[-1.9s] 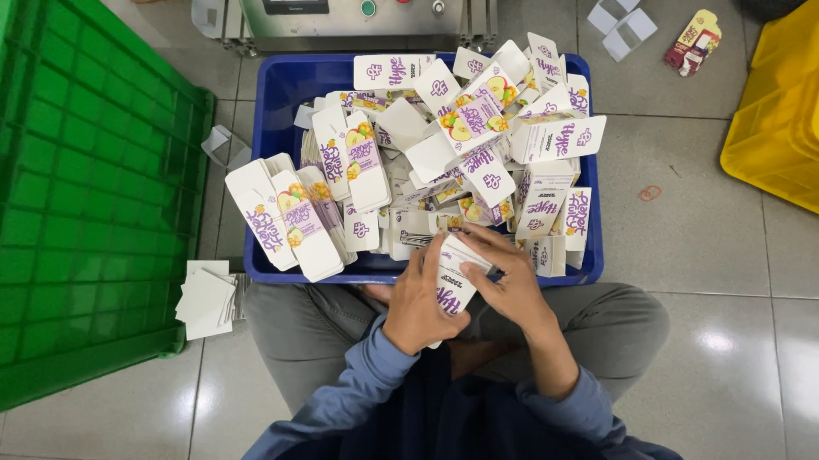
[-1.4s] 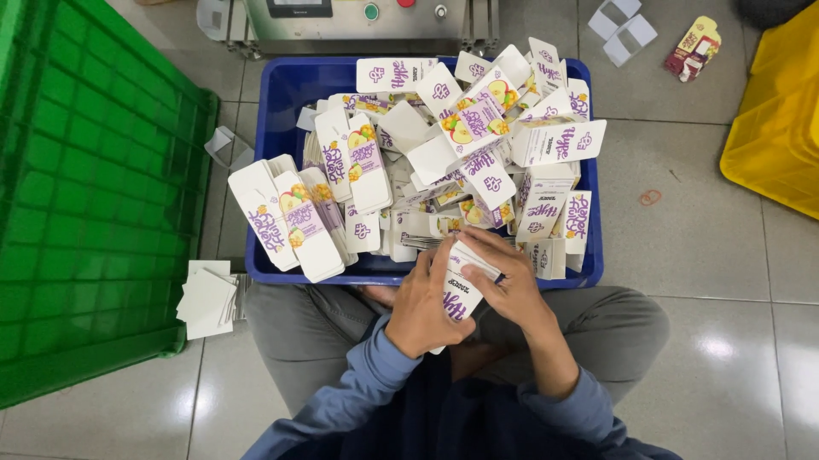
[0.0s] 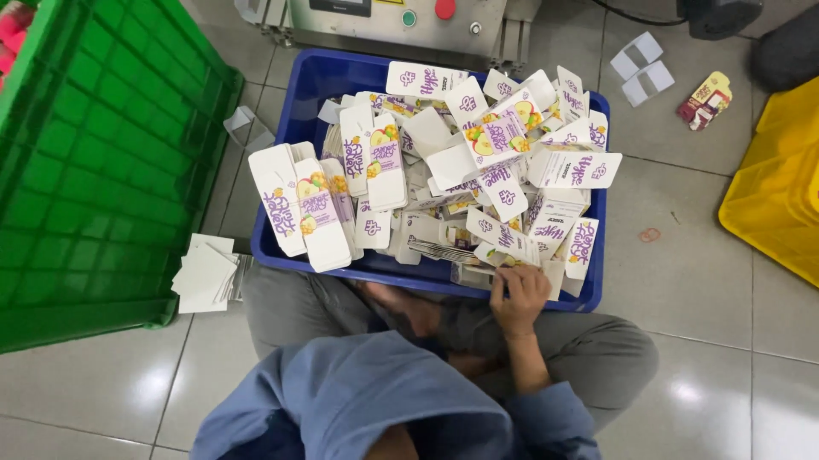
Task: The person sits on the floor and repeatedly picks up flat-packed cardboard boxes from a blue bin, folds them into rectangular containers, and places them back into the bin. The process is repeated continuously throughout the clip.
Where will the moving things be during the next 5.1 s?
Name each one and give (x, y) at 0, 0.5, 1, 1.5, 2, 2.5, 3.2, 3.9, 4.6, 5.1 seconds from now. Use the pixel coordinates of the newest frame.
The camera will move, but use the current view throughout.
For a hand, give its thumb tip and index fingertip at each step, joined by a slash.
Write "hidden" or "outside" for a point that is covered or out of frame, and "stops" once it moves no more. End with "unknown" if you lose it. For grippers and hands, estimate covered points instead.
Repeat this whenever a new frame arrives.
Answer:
white and purple Hype juice carton: hidden hidden hidden hidden hidden hidden hidden (397, 242) (383, 237) (432, 235)
white and purple Hype juice carton: (372, 156) (372, 156) (372, 156) (372, 156) (372, 156) (378, 168) (387, 208) (408, 235) (443, 225) (383, 179)
right hand: (496, 270)/(499, 269) (488, 273)/(486, 275) (487, 278)/(482, 280) (485, 281)/(484, 276) (378, 191)/(398, 160) (405, 187)/(416, 173) (425, 226)/(429, 218) (435, 270)/(433, 253) (467, 276)/(444, 246) (428, 302)/(447, 236)

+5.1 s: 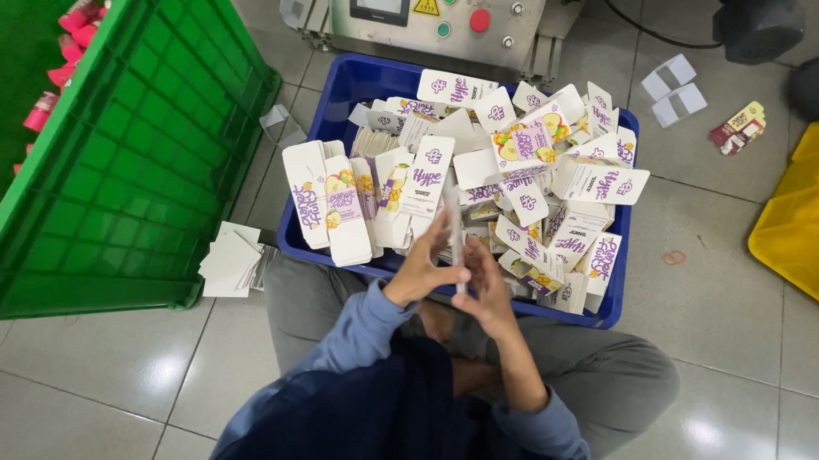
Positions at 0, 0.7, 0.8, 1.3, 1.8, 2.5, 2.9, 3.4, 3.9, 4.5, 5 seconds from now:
white and purple Hype juice carton: (456, 236) (434, 265) (433, 272) (444, 245) (458, 232) (513, 233) (447, 234) (475, 267) (478, 290) (485, 276) (479, 277)
left hand: (471, 277)/(450, 211) (408, 275)/(441, 273) (420, 280)/(459, 271) (455, 253)/(442, 246) (445, 243)/(442, 231) (461, 268)/(424, 214) (435, 241)/(422, 221) (471, 277)/(451, 230) (475, 275)/(472, 260) (488, 302)/(472, 236) (475, 312)/(471, 238)
right hand: (448, 302)/(469, 239) (460, 251)/(459, 242) (463, 252)/(464, 257) (462, 261)/(467, 243) (481, 251)/(485, 233) (513, 256)/(510, 236) (465, 289)/(475, 266) (482, 277)/(506, 231) (490, 277)/(495, 271) (501, 260)/(509, 274) (480, 274)/(511, 255)

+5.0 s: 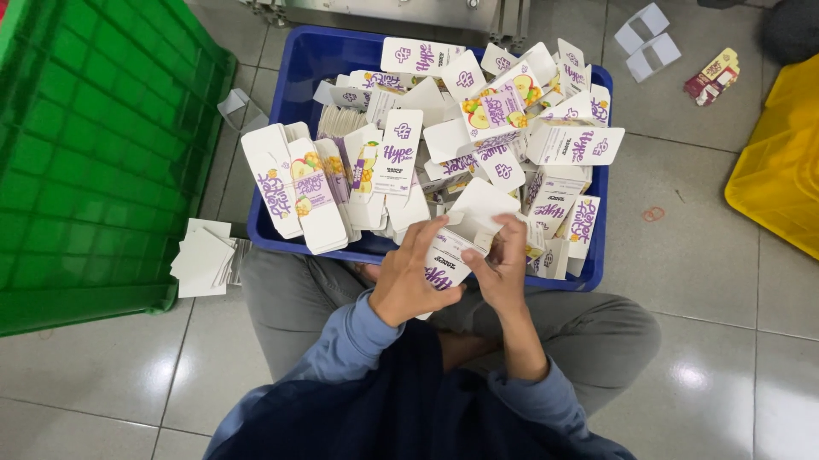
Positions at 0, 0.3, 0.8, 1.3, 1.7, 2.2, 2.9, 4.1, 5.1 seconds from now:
white and purple Hype juice carton: (458, 253) (452, 251) (442, 257) (442, 261) (437, 260) (432, 268) (430, 271) (437, 287) (431, 257)
left hand: (457, 288)/(446, 214) (455, 287)/(443, 223) (444, 288)/(416, 210) (444, 291)/(420, 206) (437, 290)/(415, 204) (440, 297)/(418, 207) (457, 282)/(424, 214) (465, 283)/(446, 235) (439, 281)/(429, 216)
right hand: (459, 250)/(489, 227) (452, 254)/(480, 231) (462, 246)/(457, 237) (465, 239)/(461, 223) (453, 246)/(442, 223) (429, 262)/(436, 220) (433, 244)/(443, 227) (440, 253)/(446, 235) (452, 231)/(435, 215)

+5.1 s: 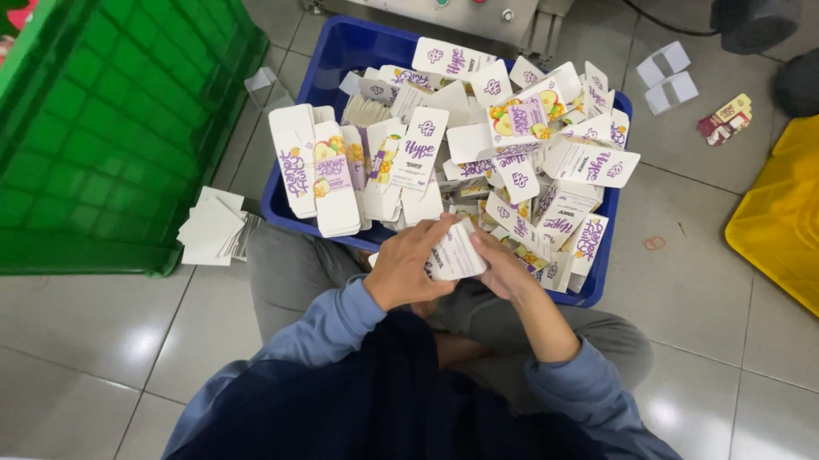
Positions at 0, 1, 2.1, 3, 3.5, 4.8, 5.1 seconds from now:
white and purple Hype juice carton: (448, 256) (449, 285) (438, 292) (425, 262) (442, 239) (442, 204) (442, 209)
left hand: (455, 280)/(453, 215) (459, 311)/(469, 250) (465, 282)/(453, 252) (449, 276)/(426, 221) (401, 198)/(442, 211) (428, 205)/(417, 193) (433, 215)/(422, 204)
right hand: (471, 233)/(454, 216) (483, 223)/(487, 178) (454, 271)/(450, 241) (450, 266)/(454, 251) (482, 283)/(495, 248) (429, 271)/(492, 208) (429, 271)/(477, 217)

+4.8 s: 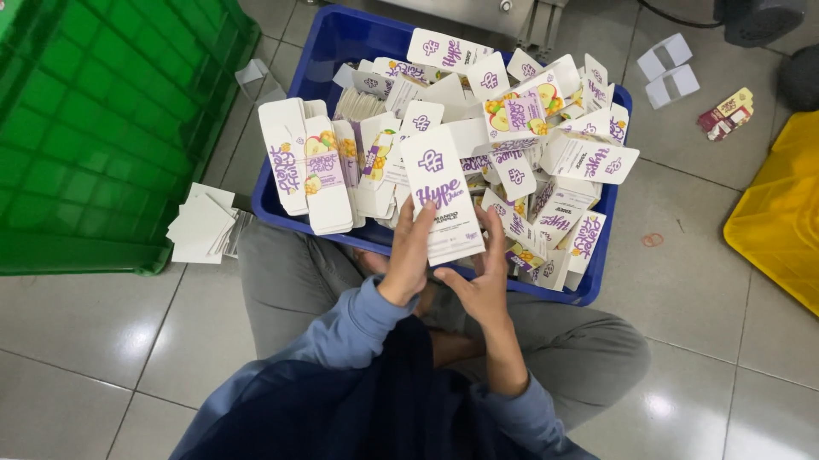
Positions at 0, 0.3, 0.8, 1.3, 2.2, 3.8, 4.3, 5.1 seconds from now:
white and purple Hype juice carton: (443, 202) (439, 208) (442, 209) (440, 215) (543, 224) (540, 218) stops
white and purple Hype juice carton: (397, 141) (397, 141) (397, 141) (397, 141) (396, 158) (423, 247) (409, 214) (432, 248)
left hand: (428, 203)/(417, 190) (433, 213)/(421, 201) (433, 217)/(417, 205) (437, 229)/(417, 213) (379, 223)/(365, 200) (442, 264)/(433, 233) (414, 214)/(409, 210) (438, 240)/(405, 192)
right hand: (428, 270)/(493, 207) (428, 270)/(477, 216) (437, 274)/(478, 218) (440, 278)/(478, 222) (533, 238)/(576, 218) (450, 250)/(460, 227) (601, 407)/(609, 416) (450, 248)/(473, 206)

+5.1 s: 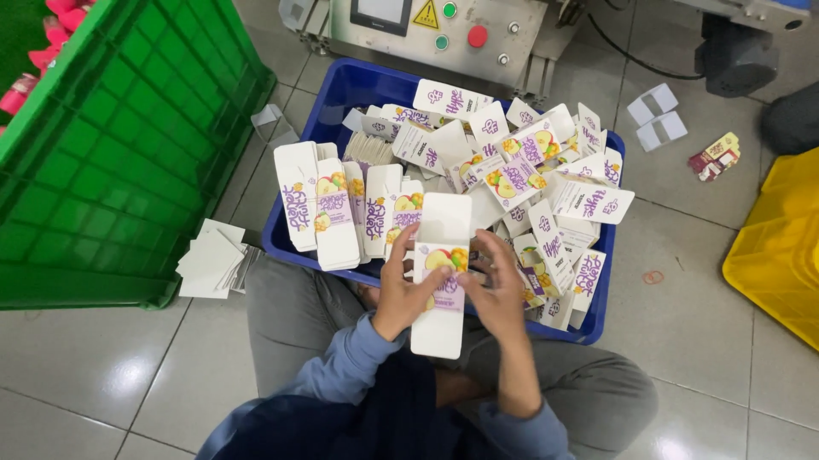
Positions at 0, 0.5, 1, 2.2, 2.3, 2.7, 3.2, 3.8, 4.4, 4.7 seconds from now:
white and purple Hype juice carton: (442, 275) (433, 268) (439, 281) (473, 267) (475, 269) (482, 281) (477, 282) (472, 277) stops
left hand: (446, 268)/(415, 222) (438, 258)/(413, 213) (435, 255)/(414, 220) (461, 267)/(460, 224) (462, 269)/(464, 231) (476, 265)/(476, 257) (485, 275)/(464, 225) (484, 304)/(465, 230) (481, 310)/(461, 239) (480, 312)/(461, 238)
right hand: (458, 274)/(478, 234) (464, 269)/(486, 224) (463, 270)/(478, 238) (483, 274)/(500, 231) (489, 274)/(494, 240) (498, 267)/(497, 275) (490, 256)/(505, 259) (504, 254)/(481, 245) (484, 260)/(481, 243) (485, 260)/(481, 244)

